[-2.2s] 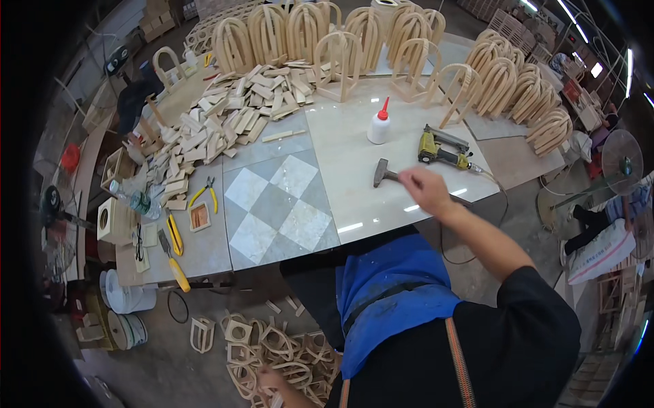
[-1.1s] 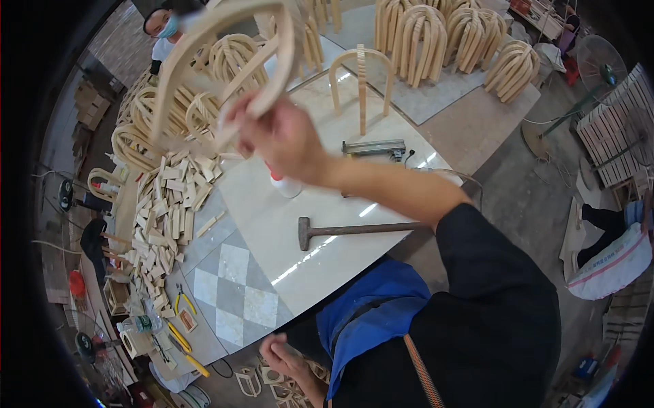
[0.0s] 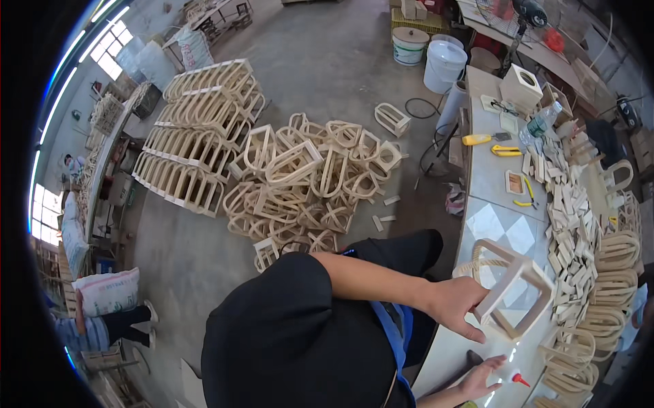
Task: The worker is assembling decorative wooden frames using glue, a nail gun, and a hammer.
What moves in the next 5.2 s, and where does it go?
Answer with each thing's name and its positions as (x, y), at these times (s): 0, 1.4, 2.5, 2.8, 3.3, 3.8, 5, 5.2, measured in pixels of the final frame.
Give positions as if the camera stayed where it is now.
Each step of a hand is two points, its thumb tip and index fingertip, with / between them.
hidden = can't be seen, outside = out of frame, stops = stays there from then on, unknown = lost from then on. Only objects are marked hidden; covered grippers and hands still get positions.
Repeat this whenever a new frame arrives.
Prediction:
white glue bottle with red nozzle: (506, 373) (497, 407) (495, 397) (495, 393) (497, 393) (513, 387) (525, 395) (521, 399)
arched wooden frame with square base: (506, 288) (475, 300) (480, 325) (481, 326) (481, 326) (476, 324) (472, 317) (472, 315)
left hand: (475, 339)/(474, 316) (447, 321)/(501, 264) (445, 336)/(503, 296) (447, 337)/(505, 298) (447, 337)/(504, 297) (444, 337)/(500, 296) (440, 331)/(496, 286) (440, 328)/(498, 281)
right hand: (503, 379)/(506, 359) outside/(531, 392) outside/(529, 386) outside/(528, 382) (460, 404)/(530, 382) (496, 390)/(545, 378) (519, 394)/(547, 394) (516, 397)/(544, 398)

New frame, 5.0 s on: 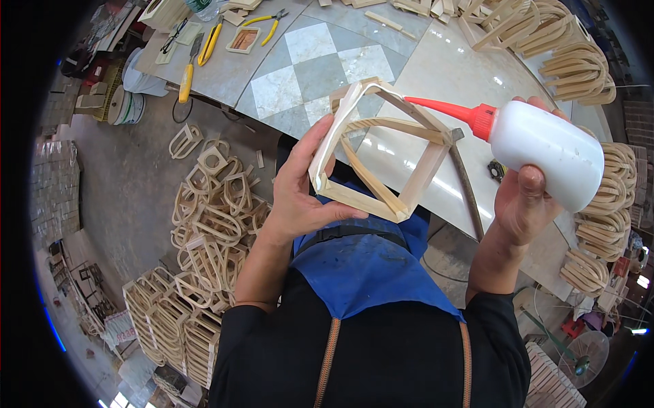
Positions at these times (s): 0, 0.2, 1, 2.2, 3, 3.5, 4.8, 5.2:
white glue bottle with red nozzle: (535, 149) (538, 156) (545, 181) (523, 230) (506, 243) (501, 239) (487, 89) (496, 98)
arched wooden frame with square base: (380, 149) (379, 148) (366, 139) hidden (371, 133) (383, 139) (331, 121) (333, 122)
left hand: (363, 220)/(332, 122) (359, 219)/(324, 119) (354, 204)/(303, 104) unknown
right hand: (522, 173)/(559, 110) (524, 178)/(563, 116) (535, 200)/(568, 144) (505, 287)/(548, 186) (470, 295)/(527, 193) (454, 290)/(520, 191) (508, 103)/(493, 90) (494, 120)/(483, 108)

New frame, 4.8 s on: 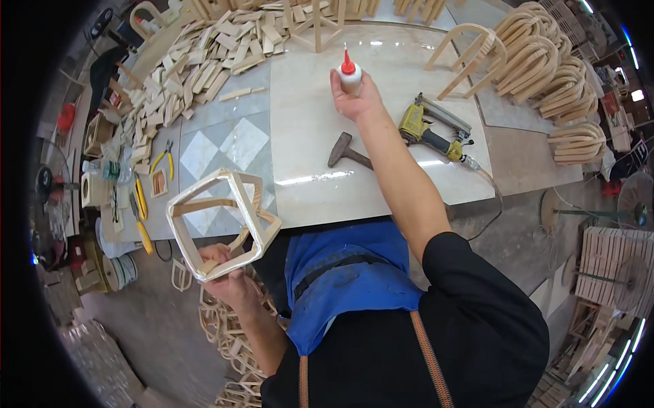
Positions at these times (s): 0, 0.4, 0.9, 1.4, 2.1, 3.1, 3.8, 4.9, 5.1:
arched wooden frame with square base: (223, 223) (225, 222) (230, 211) (280, 182) (276, 197) (287, 208) (288, 205) (325, 183) (329, 184)
left hand: (233, 270)/(219, 259) (242, 266)/(220, 261) (247, 248)/(209, 228) (250, 251)/(193, 219) (96, 196)/(84, 194) (93, 194)/(91, 193) (88, 189)/(88, 189) (95, 195)/(95, 197) (96, 191)/(96, 192)
right hand: (375, 71)/(356, 72) (369, 98)/(352, 98) (414, 163)/(414, 146) (292, 224)/(285, 217) (285, 210)/(284, 203) (288, 216)/(286, 204) (292, 213)/(290, 202) (307, 206)/(312, 198) (317, 206)/(317, 200)

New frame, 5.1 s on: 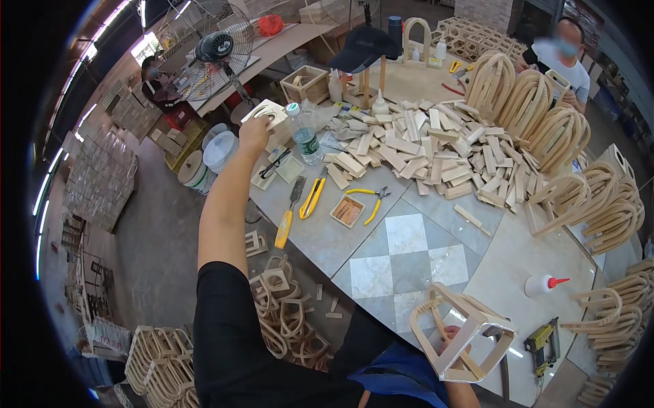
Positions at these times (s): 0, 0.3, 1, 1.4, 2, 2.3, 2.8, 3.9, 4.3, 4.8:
arched wooden frame with square base: (462, 333) (462, 331) (479, 322) (514, 402) (488, 343) (448, 321) (440, 365) (460, 336) (464, 348) (463, 350)
square wooden plate with round hole: (265, 113) (255, 100) (405, 224) (515, 289) (423, 326) (414, 335) (441, 308) (504, 355) (479, 349) (475, 347)
square wooden plate with round hole: hidden (257, 107) (379, 215) (524, 290) (499, 300) stops
left hand: (266, 128)/(265, 127) (251, 117)/(251, 112) (363, 247)/(364, 236) (498, 298)/(514, 296) (429, 355)/(399, 313) (435, 377)/(405, 342) (417, 358)/(419, 329) (445, 365)/(440, 319) (442, 380)/(427, 323) (442, 381)/(430, 325)
right hand: (440, 340)/(444, 335) (437, 336)/(443, 331) (450, 355)/(450, 352) outside/(474, 407) (448, 382)/(452, 381) (407, 360)/(409, 355) (470, 374)/(469, 369) (522, 381)/(527, 377) (496, 384)/(500, 379) (497, 379)/(493, 377)

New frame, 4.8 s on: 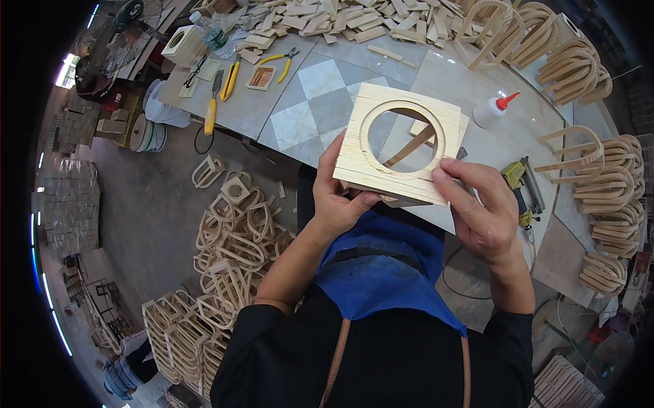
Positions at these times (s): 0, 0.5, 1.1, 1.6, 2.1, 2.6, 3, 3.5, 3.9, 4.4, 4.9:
arched wooden frame with square base: (393, 158) (393, 152) (392, 157) (396, 155) (390, 154) (394, 152) (397, 155) (359, 142) (377, 132) (365, 136) (369, 138)
square wooden plate with round hole: (400, 143) (394, 139) (393, 144) (396, 148) (392, 146) (395, 145) (398, 147) (360, 139) (378, 115) (367, 127) (371, 131)
left hand: (380, 203)/(343, 134) (378, 196)/(337, 136) (365, 192)/(325, 139) (375, 203)/(333, 150) (356, 191)/(326, 144) (369, 195)/(329, 143) (379, 206)/(335, 147) (321, 179)/(310, 115) (318, 162)/(285, 116) (351, 181)/(297, 133) (352, 188)/(300, 137)
right hand: (451, 189)/(437, 176) (414, 213)/(448, 163) (414, 207)/(443, 168) (414, 208)/(442, 170) (412, 202)/(440, 167) (411, 202)/(438, 168) (414, 205)/(445, 165) (438, 180)/(452, 132) (404, 162)/(419, 120) (399, 175)/(420, 137) (403, 182)/(422, 149)

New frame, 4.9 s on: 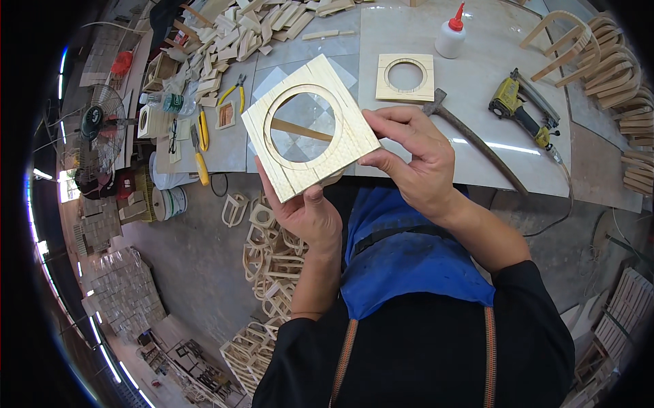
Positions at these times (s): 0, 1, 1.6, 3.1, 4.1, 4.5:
arched wooden frame with square base: (310, 134) (331, 164) (320, 162) (345, 154) (344, 161) (344, 163)
square wooden plate with round hole: (309, 126) (319, 158) (305, 155) (376, 140) (377, 145) (377, 147)
yellow-green pneumatic nail gun: (523, 106) (523, 106) (523, 106) (540, 153) (498, 133) (495, 154)
left hand: (317, 188)/(260, 159) (309, 226)/(262, 145) (291, 221)/(254, 147) (390, 201)/(340, 122) unknown
right hand: (361, 161)/(363, 119) (381, 154)/(351, 106) (438, 111)/(441, 82) (552, 189)/(521, 161) (507, 213)/(457, 148) (496, 203)/(460, 136)

